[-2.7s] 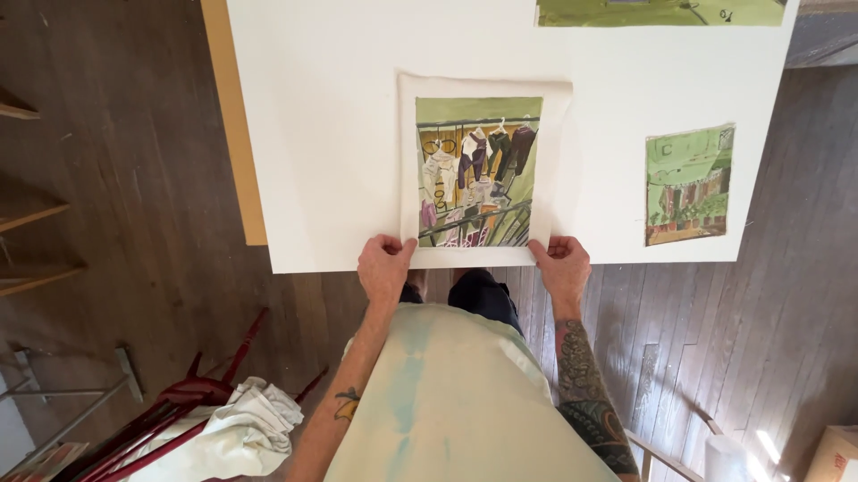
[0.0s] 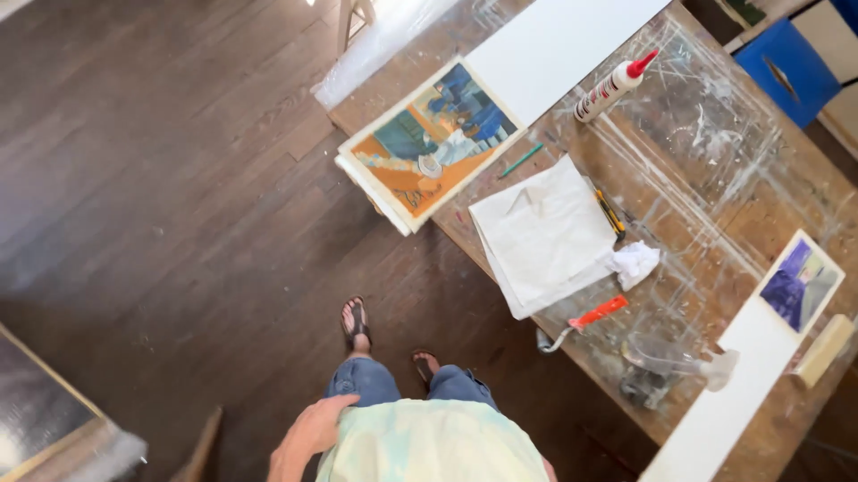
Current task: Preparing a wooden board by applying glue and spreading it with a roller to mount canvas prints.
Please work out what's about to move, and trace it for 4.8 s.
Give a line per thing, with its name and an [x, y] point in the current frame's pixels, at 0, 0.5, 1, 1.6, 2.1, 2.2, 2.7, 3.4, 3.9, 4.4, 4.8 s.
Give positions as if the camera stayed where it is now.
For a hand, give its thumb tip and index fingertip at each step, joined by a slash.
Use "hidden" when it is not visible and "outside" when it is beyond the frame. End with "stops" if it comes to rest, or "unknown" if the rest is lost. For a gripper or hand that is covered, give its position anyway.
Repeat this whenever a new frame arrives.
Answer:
white glue bottle with red nozzle: [610, 88] [610, 88] [610, 88] [610, 88] [610, 88] [611, 98] [587, 90] [555, 97] [547, 53] [482, 32] [480, 42]
long white board with orange and blue print: [550, 54] [550, 54] [536, 68] [499, 104] [511, 80] stops
left hand: [331, 429]/[359, 395] [352, 233]/[357, 236] [352, 220]/[352, 221] [286, 246]/[294, 244] [289, 202]/[275, 201] [317, 185]/[301, 181] [527, 140]/[508, 139] [476, 144]/[466, 152] [390, 214]/[394, 214] [356, 253]/[366, 254] [357, 262]/[367, 263]

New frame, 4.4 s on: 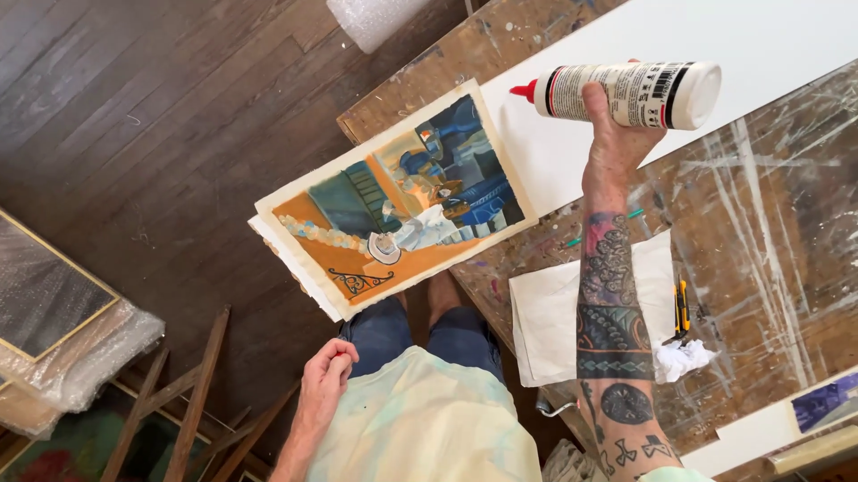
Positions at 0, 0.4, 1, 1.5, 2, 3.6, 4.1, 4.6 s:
white glue bottle with red nozzle: [623, 95] [614, 90] [620, 74] [723, 27] hidden [773, 179] [785, 173] hidden
left hand: [345, 360]/[356, 366] [346, 361]/[357, 366] [349, 362]/[361, 367] [346, 359]/[367, 364] [348, 363]/[367, 364] [316, 408]/[338, 412] unknown
right hand: [592, 85]/[649, 67] [580, 81]/[656, 69] [587, 67]/[655, 52] [689, 4]/outside unknown

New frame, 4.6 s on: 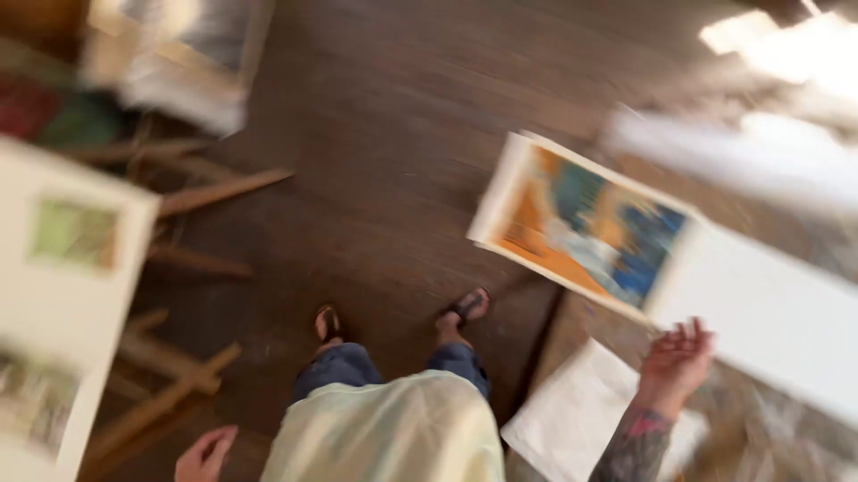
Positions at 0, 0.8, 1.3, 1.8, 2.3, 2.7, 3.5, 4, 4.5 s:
canvas print of hanging clothes: [30, 402] [11, 385] outside outside outside [751, 386] [728, 322] stops
left hand: [231, 433]/[233, 429] [40, 397]/[44, 405] outside [216, 446]/[212, 413] [608, 387]/[605, 385] [675, 310]/[665, 300] [672, 271]/[656, 268] stops
right hand: [710, 334]/[698, 323] outside outside outside outside [826, 392]/[833, 390] [773, 315]/[782, 320] stops

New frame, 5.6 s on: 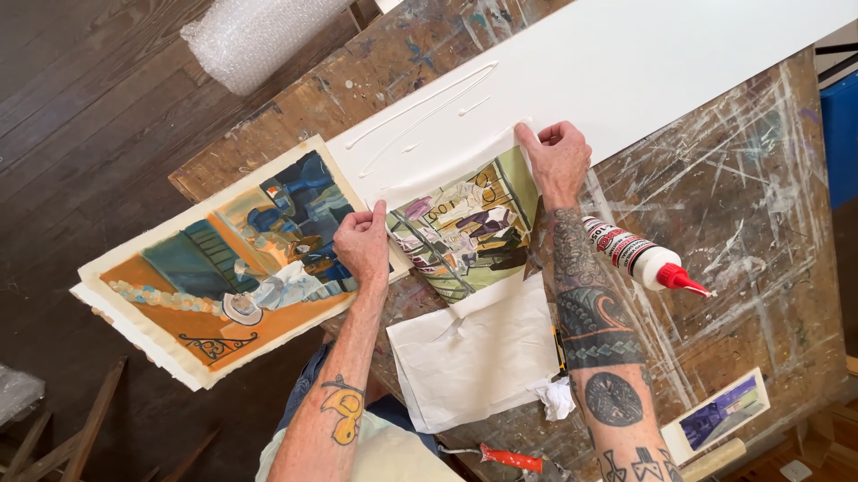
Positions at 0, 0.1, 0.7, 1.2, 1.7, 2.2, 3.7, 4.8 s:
canvas print of hanging clothes: [464, 225] [464, 226] [479, 416] outside outside outside outside outside
left hand: [384, 206]/[377, 218] [385, 206]/[379, 217] [305, 438]/[301, 435] outside outside outside outside outside
right hand: [517, 126]/[538, 139] [517, 128]/[537, 141] [717, 357]/[709, 372] outside outside outside outside outside

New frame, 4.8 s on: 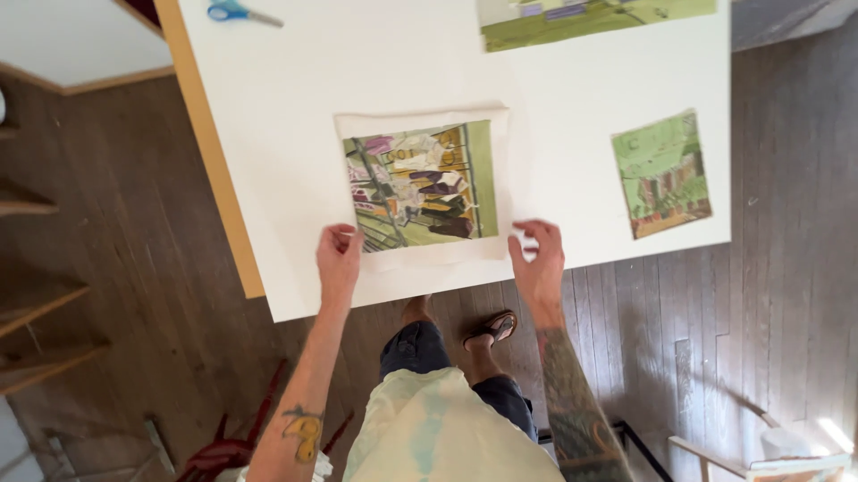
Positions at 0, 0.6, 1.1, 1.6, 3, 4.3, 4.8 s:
left hand: [359, 235]/[353, 231] [560, 318]/[571, 317] unknown
right hand: [511, 239]/[515, 225] outside outside outside outside outside outside

